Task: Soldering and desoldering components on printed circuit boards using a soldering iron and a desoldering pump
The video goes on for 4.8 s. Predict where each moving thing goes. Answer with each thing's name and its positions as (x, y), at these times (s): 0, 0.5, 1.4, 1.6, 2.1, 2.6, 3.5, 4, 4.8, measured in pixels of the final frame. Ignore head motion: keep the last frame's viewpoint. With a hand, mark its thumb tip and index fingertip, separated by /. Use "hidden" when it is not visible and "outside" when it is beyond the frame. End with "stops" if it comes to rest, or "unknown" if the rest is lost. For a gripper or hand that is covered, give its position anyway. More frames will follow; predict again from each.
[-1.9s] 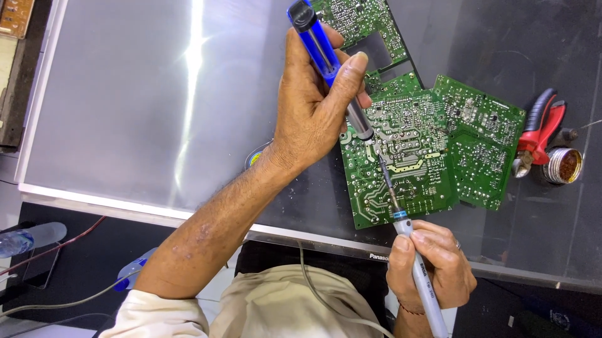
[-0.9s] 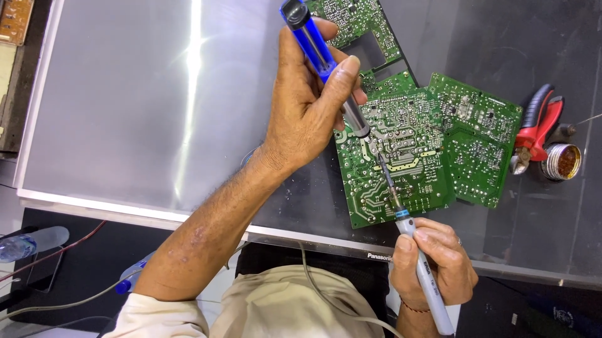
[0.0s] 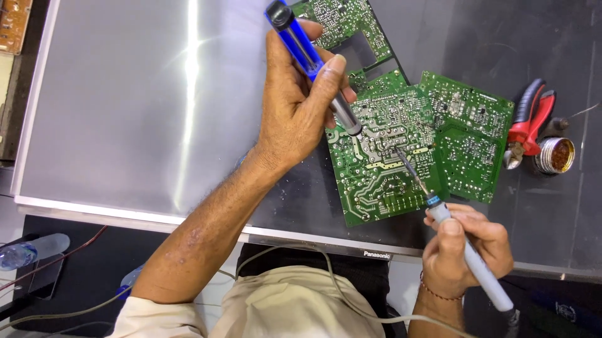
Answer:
blue desoldering pump: (315, 71) (316, 107) (321, 93) stops
grey-handled soldering iron: (446, 221) (444, 222) (432, 215) (432, 215) (447, 210) (447, 211) (429, 220) (426, 220) (423, 221)
left hand: (338, 60)/(321, 35) (350, 102)/(331, 94) (343, 103)/(322, 88) (342, 101)/(320, 98) (344, 103)/(322, 91) (345, 101)/(324, 91) (343, 103)/(322, 94) (347, 100)/(323, 99) (347, 103)/(329, 94)
right hand: (451, 218)/(459, 224) (445, 219)/(453, 221) (434, 215)/(443, 216) (435, 215)/(444, 216) (461, 203)/(455, 209) (460, 204)/(456, 209) (427, 216)/(438, 216) (425, 217)/(435, 221) (420, 221)/(433, 220)

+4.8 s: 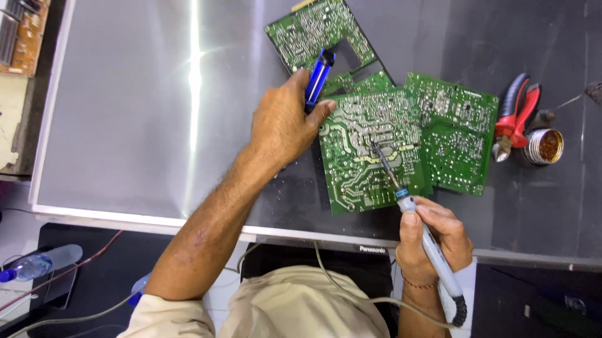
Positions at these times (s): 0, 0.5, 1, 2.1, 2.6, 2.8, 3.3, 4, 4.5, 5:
grey-handled soldering iron: (412, 213) (411, 215) (412, 215) (415, 213) (407, 215) (399, 216) (409, 214) (412, 215) (412, 215) (457, 186)
right hand: (409, 213)/(421, 212) (408, 212)/(421, 212) (409, 214)/(422, 211) (414, 211)/(426, 212) (403, 218)/(418, 217) (391, 218)/(407, 220) (405, 215)/(419, 217) (406, 213)/(420, 213) (408, 212)/(422, 213) (461, 181)/(466, 178)

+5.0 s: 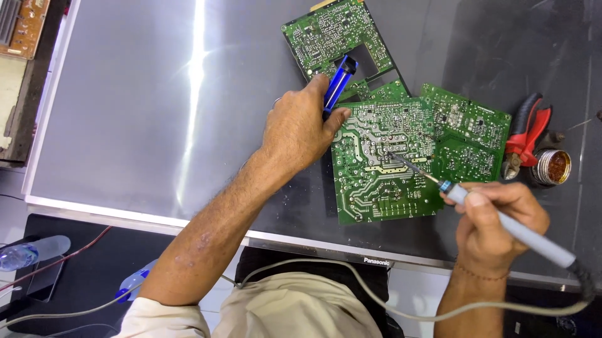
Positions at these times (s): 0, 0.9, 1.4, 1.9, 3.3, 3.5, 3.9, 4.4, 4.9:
grey-handled soldering iron: (469, 202) (473, 183) (472, 182) (474, 175) (454, 209) (455, 210) (453, 211) (446, 219) (448, 218)
right hand: (475, 197)/(479, 194) (480, 176)/(483, 176) (479, 174)/(483, 178) (481, 165)/(479, 176) (462, 206)/(467, 208) (464, 206)/(467, 209) (460, 207)/(466, 210) (455, 214)/(459, 220) (461, 210)/(459, 231)

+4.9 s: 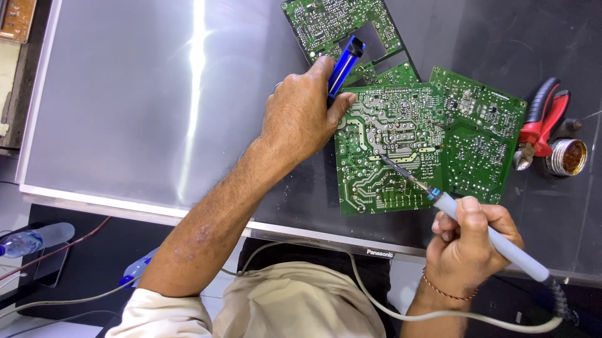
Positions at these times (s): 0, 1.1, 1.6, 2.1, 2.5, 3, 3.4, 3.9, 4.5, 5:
grey-handled soldering iron: (454, 210) (459, 205) (456, 203) (449, 212) (448, 215) (456, 208) (454, 214) (453, 217) (471, 216) (462, 189)
right hand: (469, 203)/(466, 223) (475, 195)/(473, 208) (477, 208)/(465, 198) (464, 216)/(457, 214) (468, 220)/(457, 227) (478, 210)/(467, 219) (466, 220)/(466, 213) (461, 222)/(468, 216) (479, 229)/(488, 218) (470, 197)/(472, 176)

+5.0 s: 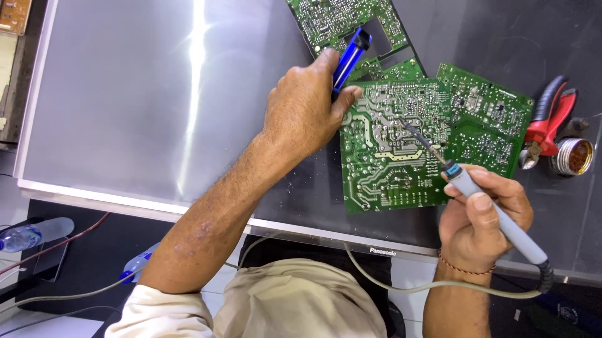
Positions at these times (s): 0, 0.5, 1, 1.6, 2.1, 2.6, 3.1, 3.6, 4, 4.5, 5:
grey-handled soldering iron: (469, 189) (457, 202) (461, 204) (505, 139) (480, 162) (487, 156) (481, 157) (476, 179) (471, 187) stops
left hand: (359, 89)/(336, 74) (357, 85)/(335, 73) (370, 102)/(336, 73) (370, 102)/(336, 74) (370, 106)/(339, 73) (371, 104)/(339, 74) (368, 107)/(341, 77) (372, 106)/(338, 85) stops
right hand: (478, 197)/(480, 176) (464, 207)/(468, 183) (468, 206)/(465, 184) (533, 137)/(503, 124) (475, 154)/(475, 150) (482, 147)/(482, 146) (476, 149)/(477, 143) (472, 174)/(476, 166) (468, 184)/(472, 174) stops

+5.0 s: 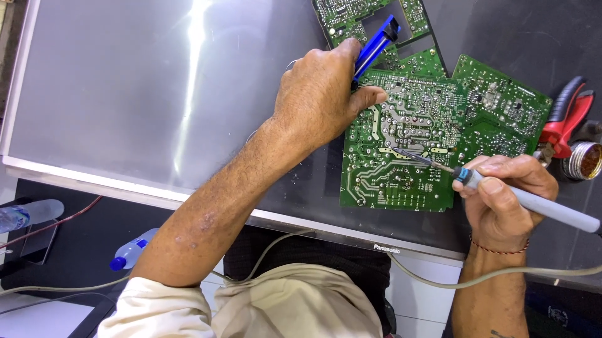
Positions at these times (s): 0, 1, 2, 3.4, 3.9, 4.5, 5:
grey-handled soldering iron: (485, 185) (485, 183) (496, 170) (479, 199) (474, 203) (473, 202) (453, 224)
right hand: (482, 181)/(486, 172) (483, 181)/(486, 175) (494, 163)/(491, 156) (482, 192)/(484, 188) (479, 199)/(481, 195) (479, 198)/(480, 195) (450, 222)/(459, 217)

